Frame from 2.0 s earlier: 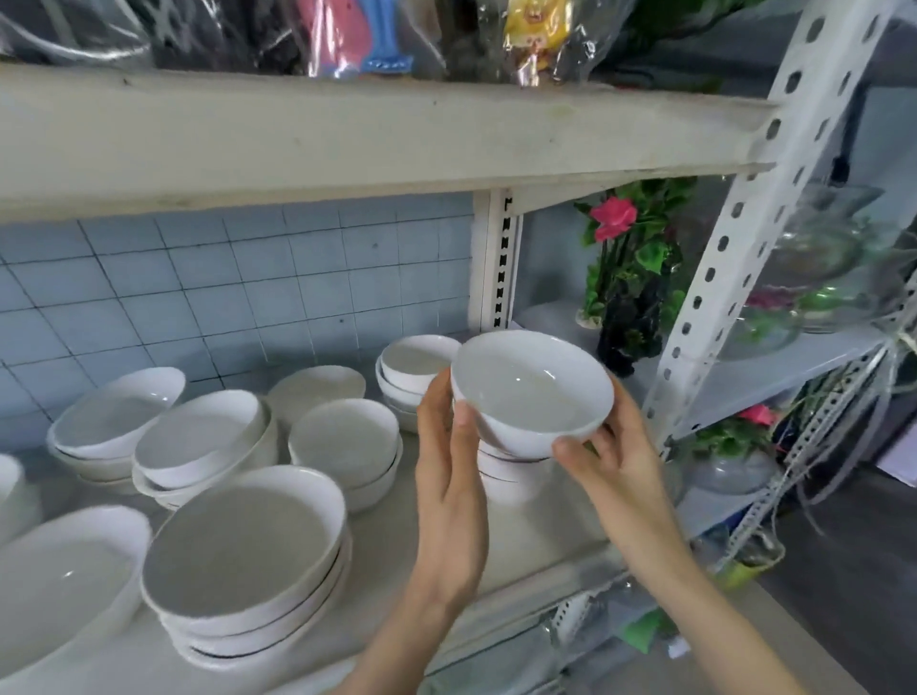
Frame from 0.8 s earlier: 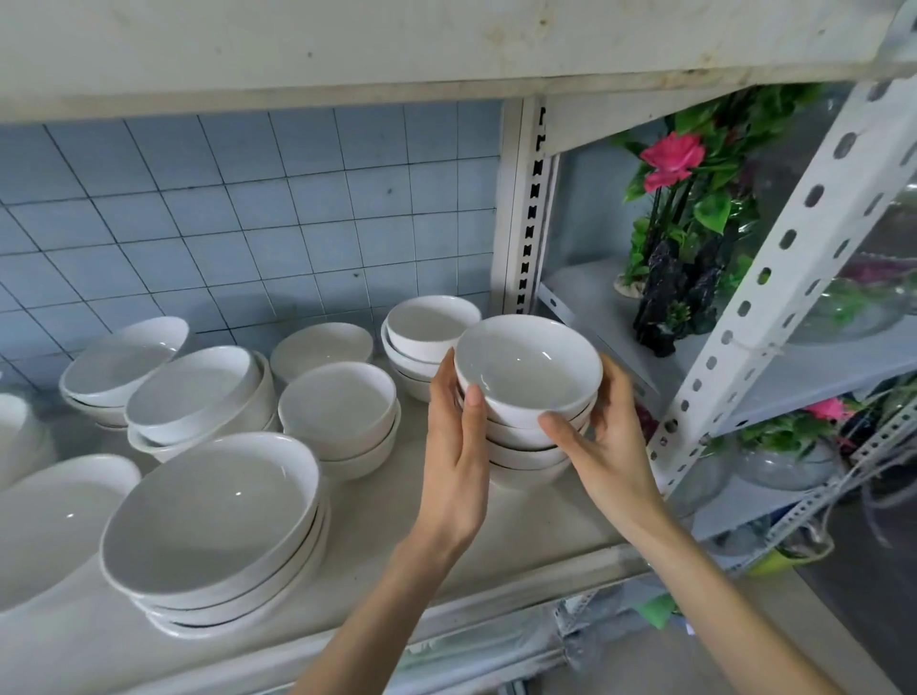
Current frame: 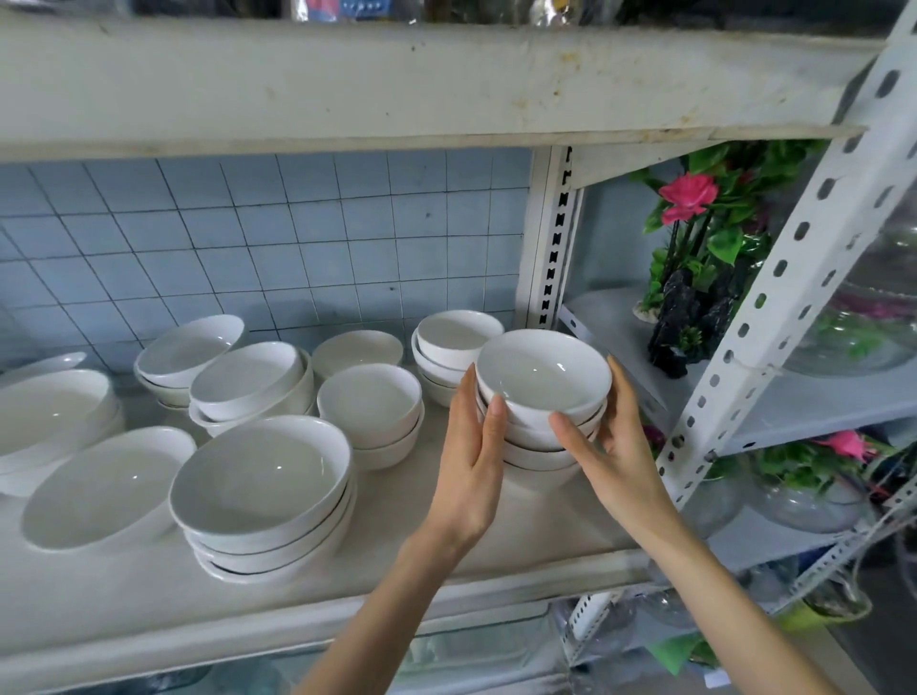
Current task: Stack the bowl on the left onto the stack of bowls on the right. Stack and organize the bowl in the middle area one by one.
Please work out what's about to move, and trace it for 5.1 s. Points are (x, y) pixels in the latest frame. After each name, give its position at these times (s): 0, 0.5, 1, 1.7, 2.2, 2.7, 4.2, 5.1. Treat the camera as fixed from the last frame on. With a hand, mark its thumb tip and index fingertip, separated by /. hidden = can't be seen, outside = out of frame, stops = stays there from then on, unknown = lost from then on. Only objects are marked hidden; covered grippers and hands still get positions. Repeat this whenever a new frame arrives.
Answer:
small straight-sided white bowl: (246, 380) (246, 380) (246, 380) (246, 380) (246, 380) (247, 378) outside outside
left hand: (498, 394)/(483, 355) (492, 462)/(460, 398) (192, 548)/(167, 484) outside (168, 411)/(157, 354) (243, 414)/(228, 367) outside outside
right hand: (548, 412)/(585, 344) (560, 447)/(598, 382) (404, 548)/(449, 458) (139, 510)/(222, 401) (230, 392)/(265, 333) (242, 407)/(271, 391) outside outside

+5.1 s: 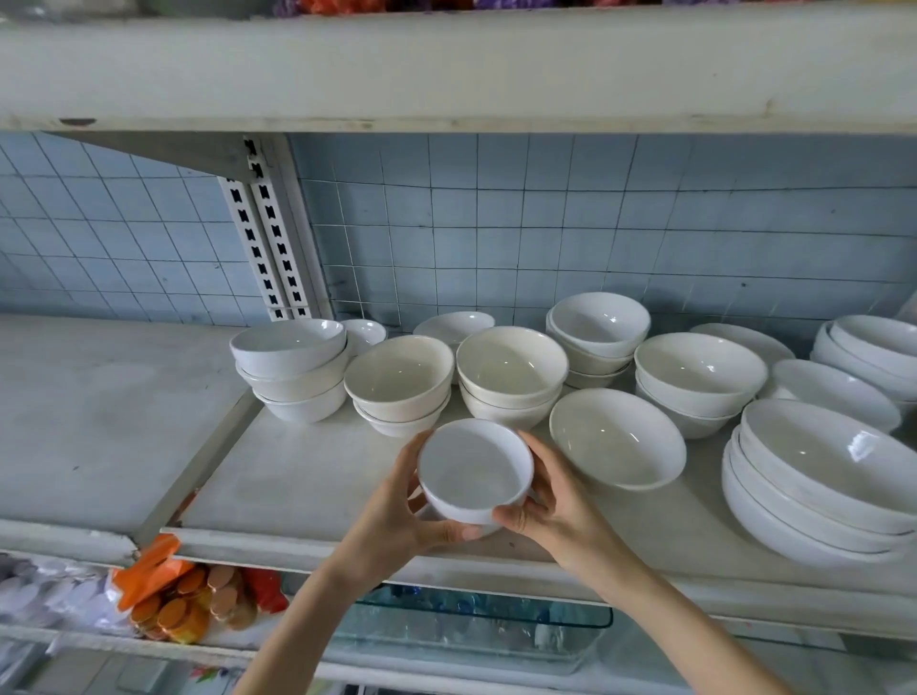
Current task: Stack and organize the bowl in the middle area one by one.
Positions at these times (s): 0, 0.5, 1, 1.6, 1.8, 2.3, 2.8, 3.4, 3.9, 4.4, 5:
small straight-sided white bowl: (476, 473) (499, 468) (513, 467) (517, 466) (518, 466) (486, 471) (515, 469) (513, 469) (506, 491) (502, 519) (500, 519)
small straight-sided white bowl: (834, 394) (834, 394) (834, 394) (834, 394) (834, 394) (820, 389) (828, 384) (829, 317) (550, 410) (506, 449) (504, 456)
left hand: (479, 542)/(451, 438) (520, 546)/(471, 430) (535, 558)/(485, 432) (541, 552)/(488, 429) (542, 553)/(489, 428) (477, 526)/(473, 435) (537, 561)/(486, 434) (539, 552)/(486, 431) (525, 544)/(482, 434) stops
right hand: (484, 520)/(499, 437) (555, 539)/(552, 441) (868, 391)/(832, 351) (771, 396)/(784, 407) (813, 383)/(798, 382) (863, 448)/(847, 431) (865, 413)/(860, 403) (878, 331)/(892, 321) (590, 429)/(580, 411) (535, 476)/(534, 468) (534, 491)/(525, 482)

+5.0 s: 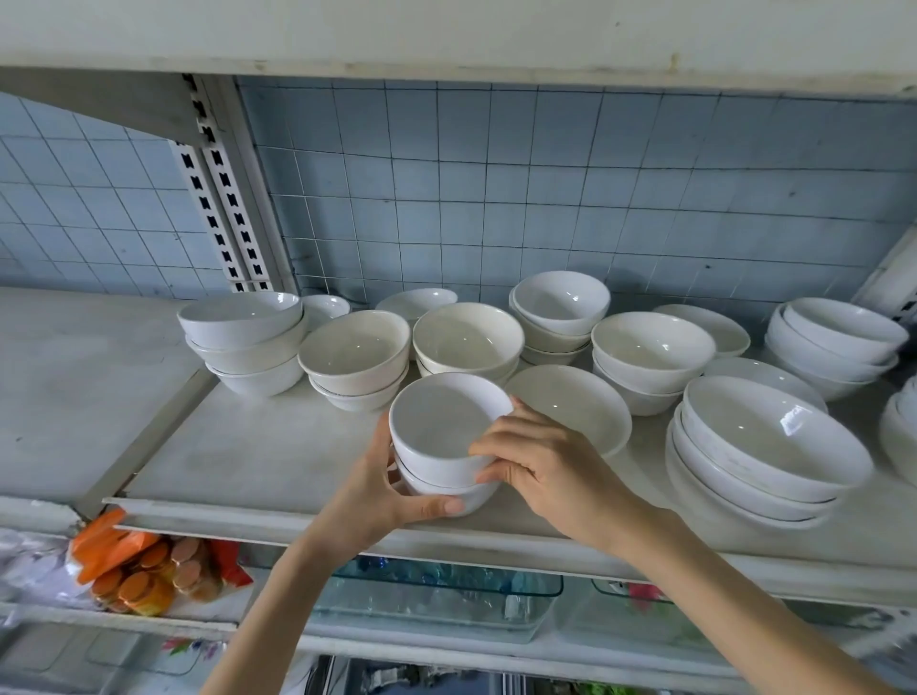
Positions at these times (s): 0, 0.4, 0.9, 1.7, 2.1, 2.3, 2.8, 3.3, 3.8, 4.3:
small straight-sided white bowl: (444, 489) (434, 490) (370, 492) (308, 487) (305, 481) stops
small straight-sided white bowl: (449, 427) (435, 428) (370, 431) (297, 428) (300, 419) stops
cream ceramic bowl: (576, 406) (576, 406) (547, 429) (511, 445) (507, 445) (516, 456) stops
cream ceramic bowl: (468, 337) (468, 337) (468, 337) (468, 337) (468, 337) (468, 337) (468, 337) (467, 339) (469, 339) (473, 315)
left hand: (462, 518)/(429, 409) (445, 521)/(412, 407) (371, 533)/(361, 407) (308, 536)/(294, 406) (314, 499)/(236, 426) (375, 491)/(305, 407) (430, 386)/(422, 289) (438, 383)/(442, 317) (442, 383)/(444, 309) (447, 360)/(443, 260)
right hand: (474, 461)/(468, 453) (512, 463)/(520, 409) (552, 474)/(551, 467) (529, 499)/(520, 485) (532, 489)/(523, 455) (536, 440)/(536, 396) (489, 384)/(519, 324) (468, 379)/(487, 304) (474, 387)/(494, 314) (483, 353)/(503, 298)

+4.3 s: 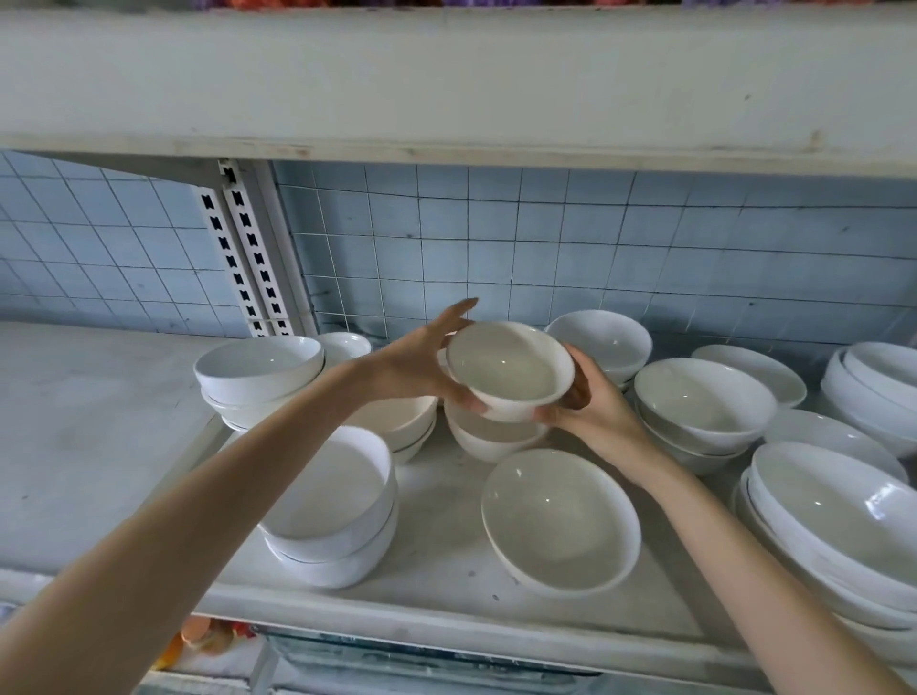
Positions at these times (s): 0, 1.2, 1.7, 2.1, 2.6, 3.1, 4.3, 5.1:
cream ceramic bowl: (560, 522) (560, 522) (560, 522) (560, 565) (595, 538) (589, 573) (590, 584) (590, 584)
cream ceramic bowl: (509, 368) (579, 483) (568, 518) (567, 525) (613, 512) (615, 551) (614, 567) (614, 567)
cream ceramic bowl: (494, 434) (494, 434) (494, 434) (494, 434) (494, 434) (494, 434) (498, 414) (527, 368)
left hand: (482, 420)/(474, 305) (555, 474)/(530, 418) (542, 542)/(515, 452) (537, 580)/(514, 473) (581, 555)/(559, 464) (600, 596)/(555, 466) (481, 423)/(455, 397) (501, 383)/(496, 361)
right hand: (524, 418)/(539, 347) (640, 497)/(622, 437) (599, 574)/(618, 467) (593, 600)/(614, 477) (653, 556)/(645, 463) (633, 610)/(644, 497) (519, 426)/(527, 391) (550, 380)/(562, 328)

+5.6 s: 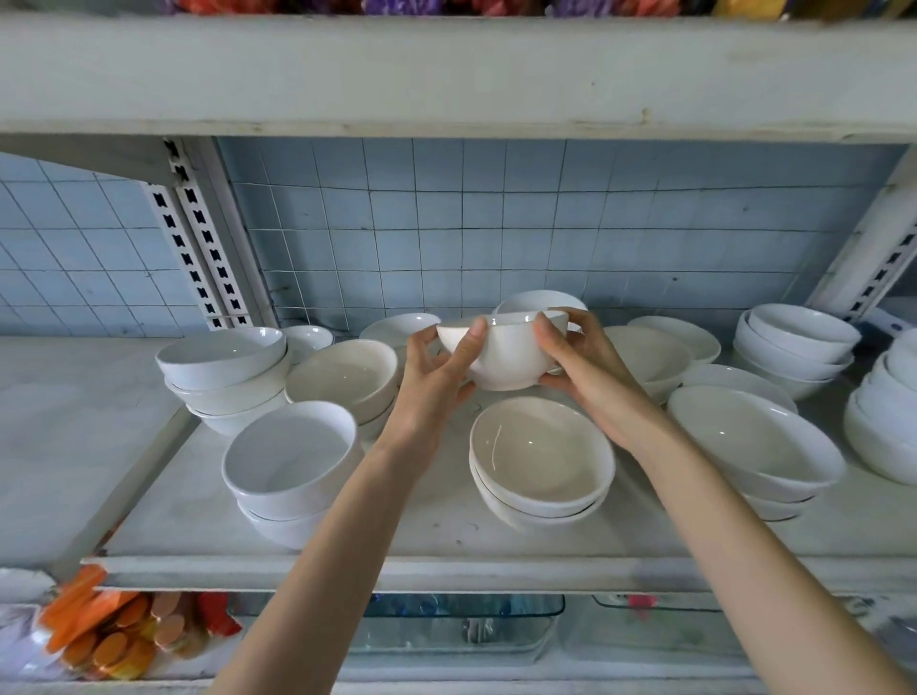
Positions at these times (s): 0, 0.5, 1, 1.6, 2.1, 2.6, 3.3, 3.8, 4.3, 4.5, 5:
cream ceramic bowl: (537, 517) (537, 517) (537, 517) (537, 517) (536, 520) (501, 494) (509, 496) (509, 496) (509, 494) (509, 494) (496, 481)
cream ceramic bowl: (542, 454) (542, 454) (542, 454) (542, 454) (541, 504) (502, 478) (508, 480) (509, 481) (509, 480) (509, 479) (497, 459)
cream ceramic bowl: (503, 350) (551, 392) (546, 433) (543, 443) (539, 442) (503, 423) (508, 423) (510, 425) (509, 424) (509, 424) (501, 419)
white ceramic bowl: (542, 301) (542, 301) (542, 301) (542, 301) (542, 301) (542, 301) (542, 301) (531, 319) (532, 318) (533, 298) (519, 336)
left hand: (481, 325)/(453, 322) (528, 408)/(499, 364) (526, 464)/(494, 403) (521, 478)/(490, 415) (535, 531)/(491, 418) (511, 507)/(454, 398) (513, 501)/(452, 395) (512, 503)/(449, 397) (514, 505)/(451, 395) (512, 497)/(452, 397) (472, 409)/(403, 342)
right hand: (536, 323)/(535, 313) (579, 416)/(590, 356) (573, 477)/(588, 396) (568, 487)/(582, 414) (552, 528)/(581, 415) (510, 496)/(534, 399) (530, 350)/(531, 328) (537, 359)/(567, 337) (540, 324)/(545, 311) (545, 305)/(549, 292) (545, 342)/(547, 323)

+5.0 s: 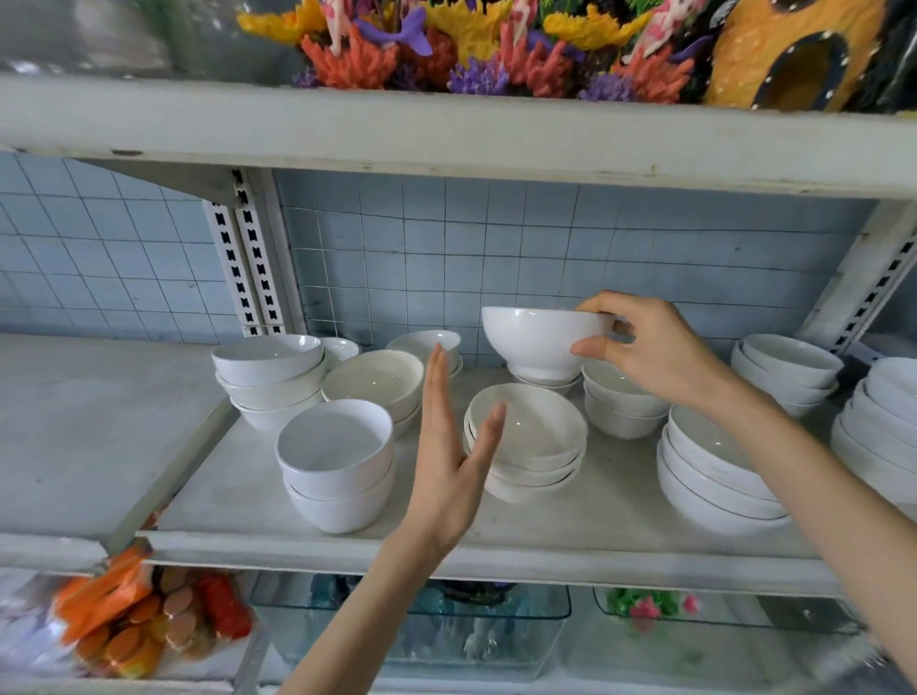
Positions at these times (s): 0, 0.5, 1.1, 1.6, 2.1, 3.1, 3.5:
white ceramic bowl: (546, 341) (522, 394) (715, 444) outside outside outside outside
left hand: (505, 401)/(446, 343) (517, 396)/(482, 345) (712, 462)/(651, 386) outside outside outside outside
right hand: (565, 350)/(569, 333) (549, 427)/(560, 344) (789, 489)/(753, 398) outside outside outside outside

